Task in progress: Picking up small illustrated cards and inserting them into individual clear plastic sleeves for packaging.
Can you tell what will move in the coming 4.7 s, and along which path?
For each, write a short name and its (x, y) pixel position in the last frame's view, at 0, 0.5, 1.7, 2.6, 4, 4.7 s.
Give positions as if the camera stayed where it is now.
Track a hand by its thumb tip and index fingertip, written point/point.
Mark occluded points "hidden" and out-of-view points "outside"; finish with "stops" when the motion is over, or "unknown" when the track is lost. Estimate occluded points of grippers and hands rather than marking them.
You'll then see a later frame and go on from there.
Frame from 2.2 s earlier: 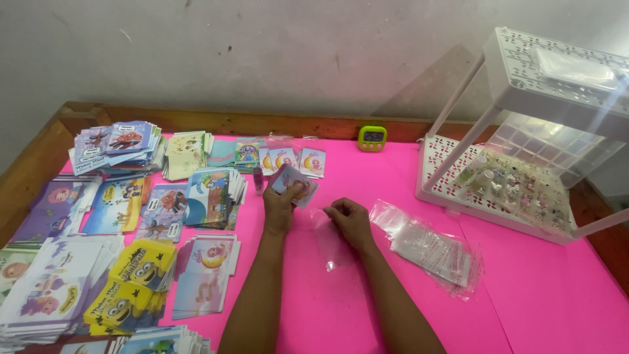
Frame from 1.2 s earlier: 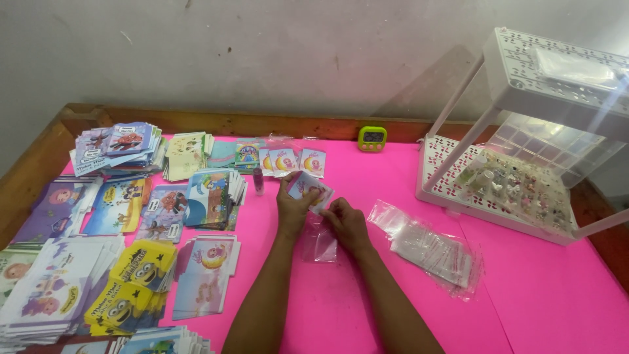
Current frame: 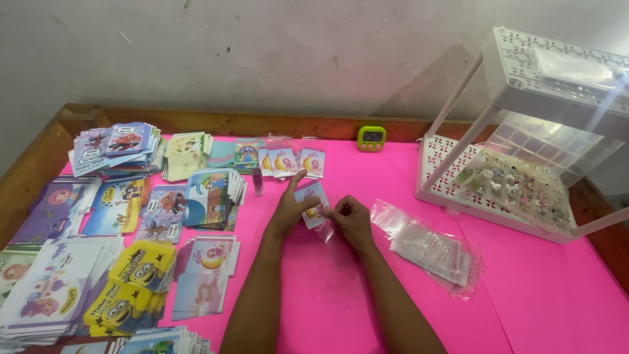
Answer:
small folded card with moon illustration: (313, 206) (305, 194) (312, 190) (317, 199) (313, 198) (309, 197)
left hand: (318, 203)/(303, 170) (313, 200)/(290, 163) (320, 191)/(298, 163) (321, 197)/(313, 185) (310, 194)/(300, 173) (307, 191)/(297, 172)
right hand: (321, 213)/(335, 213) (326, 217)/(326, 210) (319, 213)/(324, 210) (327, 207)/(331, 198) (329, 213)/(333, 207) (328, 212)/(331, 207)

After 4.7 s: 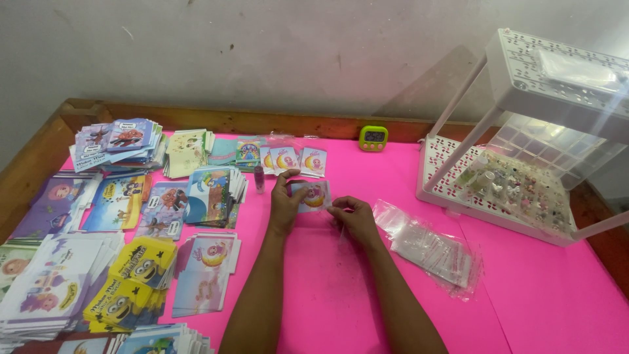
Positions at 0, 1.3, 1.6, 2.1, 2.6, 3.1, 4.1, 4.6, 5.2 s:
small folded card with moon illustration: (311, 197) (318, 213) (318, 216) (318, 217) (319, 220) (321, 221) (326, 208) (327, 213) (329, 216)
left hand: (309, 190)/(299, 171) (315, 208)/(313, 177) (317, 211)/(316, 177) (323, 214)/(323, 182) (322, 220)/(328, 188) (327, 216)/(320, 174) (309, 197)/(316, 187) (310, 200)/(318, 190) (323, 205)/(323, 193)
right hand: (329, 212)/(332, 206) (334, 207)/(332, 204) (334, 207)/(332, 206) (335, 209)/(335, 208) (333, 215)/(336, 212) (332, 220)/(331, 215) (331, 220)/(336, 192) stops

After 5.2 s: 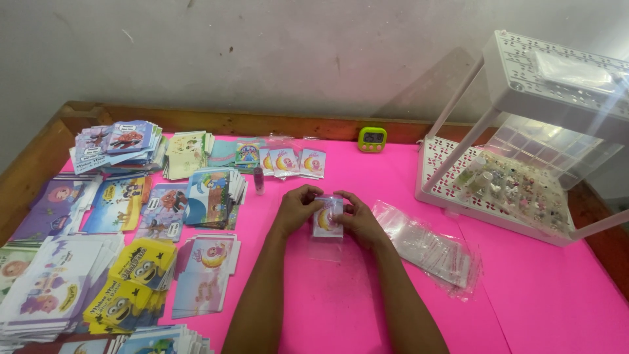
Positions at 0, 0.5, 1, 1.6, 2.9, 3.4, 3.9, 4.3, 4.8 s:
small folded card with moon illustration: (328, 217) (327, 225) (324, 216) (326, 217) (327, 225) (329, 222) (329, 224) (332, 190) (317, 186)
clear plastic sleeve: (327, 232) (326, 231) (324, 219) (326, 217) (327, 225) (329, 222) (329, 224) (333, 188) (317, 184)
left hand: (322, 206)/(323, 194) (328, 212)/(326, 200) (322, 200)/(319, 192) (320, 192)/(318, 195) (329, 200)/(326, 199) (330, 201)/(326, 198) (329, 199)/(327, 196) (319, 199)/(313, 169) (309, 199)/(315, 187)
right hand: (331, 220)/(335, 192) (330, 218)/(334, 197) (328, 226)/(326, 207) (326, 220)/(327, 203) (325, 220)/(324, 203) (326, 216)/(328, 196) (324, 218)/(329, 193) (338, 206)/(359, 178) (309, 220)/(314, 201)

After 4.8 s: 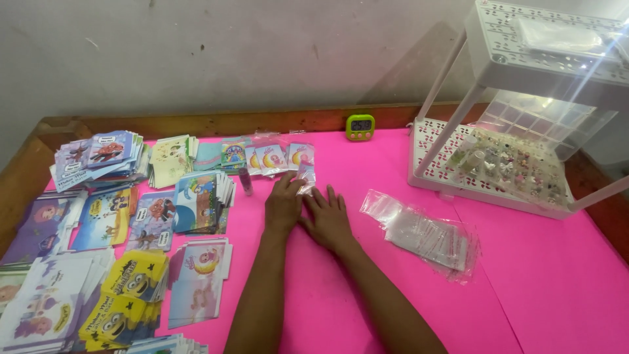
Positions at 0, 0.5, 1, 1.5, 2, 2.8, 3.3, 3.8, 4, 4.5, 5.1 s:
small folded card with moon illustration: (305, 182) (301, 173) (296, 159) (301, 162) stops
clear plastic sleeve: (305, 180) (301, 171) (296, 157) (301, 160) stops
illustrated card with white back and flaps: (197, 283) (197, 283) (197, 283) (197, 283) (197, 283) (190, 284) (194, 285) (299, 228) stops
left hand: (298, 196)/(303, 183) (300, 193)/(305, 193) (298, 187)/(301, 174) (293, 186)/(297, 172) (246, 224)/(246, 214) (218, 238)/(219, 230) (241, 241)/(237, 231) (270, 216)/(264, 193) (271, 212)/(263, 193) (258, 193)/(230, 178) (256, 191)/(250, 180)
right hand: (299, 218)/(303, 197) (297, 219)/(306, 192) (294, 219)/(308, 193) (295, 218)/(308, 193) (297, 221)/(305, 198) (299, 221)/(304, 200) (300, 222)/(305, 200) (320, 202)/(316, 188) (312, 207)/(310, 192) (299, 229)/(301, 210) (301, 224)/(307, 205)

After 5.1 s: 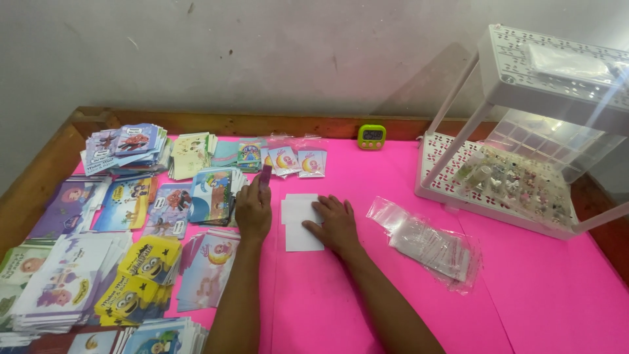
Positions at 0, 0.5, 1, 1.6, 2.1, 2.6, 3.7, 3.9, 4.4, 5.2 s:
purple glue stick: (264, 178) (268, 186) (281, 189) (284, 189) (284, 201) (279, 192) (309, 180) (310, 180) (297, 191) (255, 177)
left hand: (265, 186)/(260, 176) (272, 186)/(256, 170) (285, 188)/(283, 175) (287, 191)/(287, 178) (286, 202)/(288, 188) (282, 192)/(276, 177) (313, 184)/(310, 168) (314, 182)/(311, 168) (290, 198)/(295, 180) (255, 199)/(247, 189)
right hand: (305, 222)/(313, 205) (306, 222)/(308, 205) (305, 223)/(304, 206) (306, 222)/(304, 206) (306, 222)/(304, 205) (306, 226)/(301, 213) (303, 225)/(305, 216) stops

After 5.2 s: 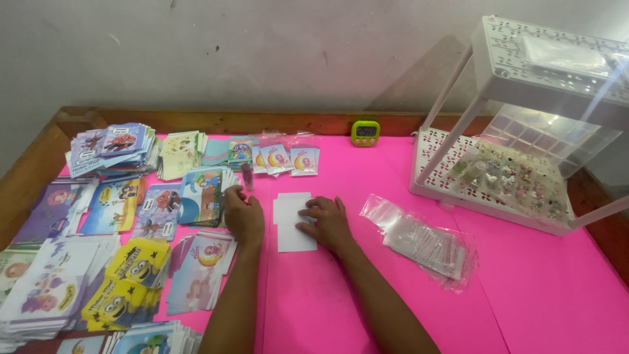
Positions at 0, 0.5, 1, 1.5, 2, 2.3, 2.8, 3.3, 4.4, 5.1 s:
left hand: (249, 199)/(241, 188) (267, 207)/(274, 202) (273, 208)/(274, 194) (279, 205)/(281, 202) (281, 215)/(280, 200) (280, 217)/(283, 194) (275, 214)/(282, 191) (276, 214)/(287, 199) (280, 211)/(287, 200) (274, 209)/(283, 195)
right hand: (299, 226)/(300, 215) (297, 225)/(300, 203) (298, 225)/(300, 204) (297, 225)/(300, 204) (299, 225)/(301, 204) (299, 225)/(303, 203) (297, 229)/(304, 196) (298, 228)/(305, 191) (290, 231)/(297, 205) (293, 235)/(297, 209)

